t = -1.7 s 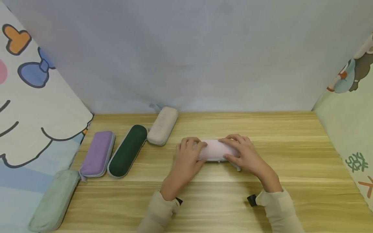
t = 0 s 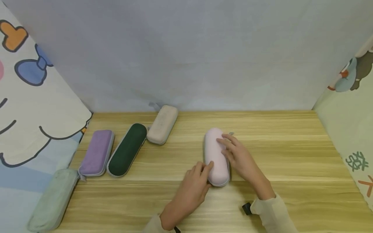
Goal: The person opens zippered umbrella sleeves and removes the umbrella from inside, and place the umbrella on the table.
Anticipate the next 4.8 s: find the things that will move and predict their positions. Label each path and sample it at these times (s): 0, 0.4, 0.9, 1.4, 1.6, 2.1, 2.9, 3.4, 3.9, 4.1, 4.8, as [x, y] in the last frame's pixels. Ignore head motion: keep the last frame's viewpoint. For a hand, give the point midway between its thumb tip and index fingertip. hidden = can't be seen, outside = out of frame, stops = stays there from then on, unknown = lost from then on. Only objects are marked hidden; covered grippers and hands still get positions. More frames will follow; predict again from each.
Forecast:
pink zippered umbrella case: [216, 157] [216, 157] [217, 157] [219, 157] [219, 156] [224, 156] [227, 154] stops
mint folded umbrella: hidden hidden hidden hidden hidden [216, 158] [218, 152] [214, 152] [214, 153] [213, 152] [209, 143]
left hand: [208, 170] [205, 168] [205, 165] [204, 164] [203, 163] [204, 161] [218, 155] [216, 152] [217, 154] [217, 152] [207, 135]
right hand: [216, 144] [212, 161] [213, 165] [217, 165] [220, 164] [236, 160] stops

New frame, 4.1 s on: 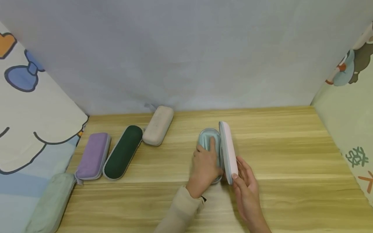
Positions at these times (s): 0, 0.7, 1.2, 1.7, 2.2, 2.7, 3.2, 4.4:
pink zippered umbrella case: [222, 154] [224, 155] [233, 154] [237, 153] [229, 155] [227, 156] [233, 144] [229, 129]
mint folded umbrella: [210, 151] [205, 143] [198, 122] [203, 126] stops
beige zippered umbrella case: [158, 126] [158, 126] [158, 126] [158, 126] [158, 125] [158, 126] [163, 135] [174, 171]
left hand: [214, 152] [202, 135] [196, 116] [198, 120] [171, 117] [159, 123] [162, 133] [172, 172]
right hand: [230, 162] [233, 161] [245, 160] [245, 161] [230, 166] [226, 167] [238, 152] [245, 150]

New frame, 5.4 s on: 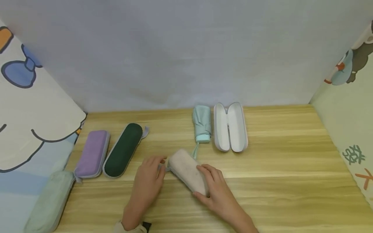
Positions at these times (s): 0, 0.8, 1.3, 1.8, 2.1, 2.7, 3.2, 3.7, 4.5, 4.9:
beige zippered umbrella case: [190, 173] [193, 181] [196, 185] [198, 187] [198, 187] [199, 190] [199, 192] [199, 193] [201, 196] [202, 198]
left hand: [165, 160] [168, 175] [170, 182] [171, 187] [171, 191] [170, 197] [168, 195] [168, 197] [173, 206] [172, 204]
right hand: [193, 176] [197, 182] [200, 185] [202, 188] [202, 188] [203, 188] [203, 189] [204, 190] [207, 189] [208, 190]

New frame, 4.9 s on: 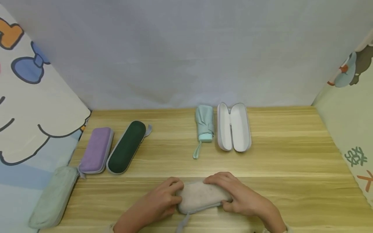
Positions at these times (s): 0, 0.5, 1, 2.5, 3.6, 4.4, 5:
left hand: [175, 201] [173, 199] [173, 193] [192, 181] [208, 174] [203, 193] [202, 192]
right hand: [211, 188] [212, 190] [212, 192] [211, 193] [217, 188] [206, 178] [207, 174]

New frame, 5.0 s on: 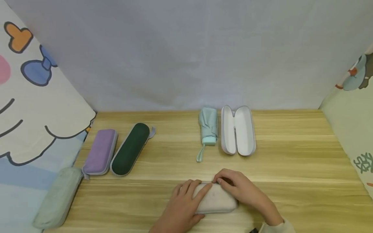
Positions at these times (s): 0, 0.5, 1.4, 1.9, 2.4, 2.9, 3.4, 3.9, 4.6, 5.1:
right hand: [211, 178] [212, 179] [213, 178] [216, 179] [224, 182] [229, 188] [231, 190] [221, 184] [223, 188] [226, 189]

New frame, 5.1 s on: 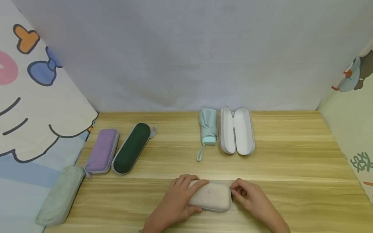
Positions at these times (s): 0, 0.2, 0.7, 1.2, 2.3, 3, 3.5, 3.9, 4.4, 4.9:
beige zippered umbrella case: [203, 195] [203, 193] [204, 187] [206, 182] [205, 183] [208, 181] stops
left hand: [203, 191] [203, 188] [204, 182] [206, 177] [193, 181] [197, 181] [198, 181] [199, 181] [199, 180] [199, 177]
right hand: [226, 187] [226, 188] [228, 194] [221, 197] [222, 194] [219, 192] [219, 191] [214, 192] [206, 195] [206, 190]

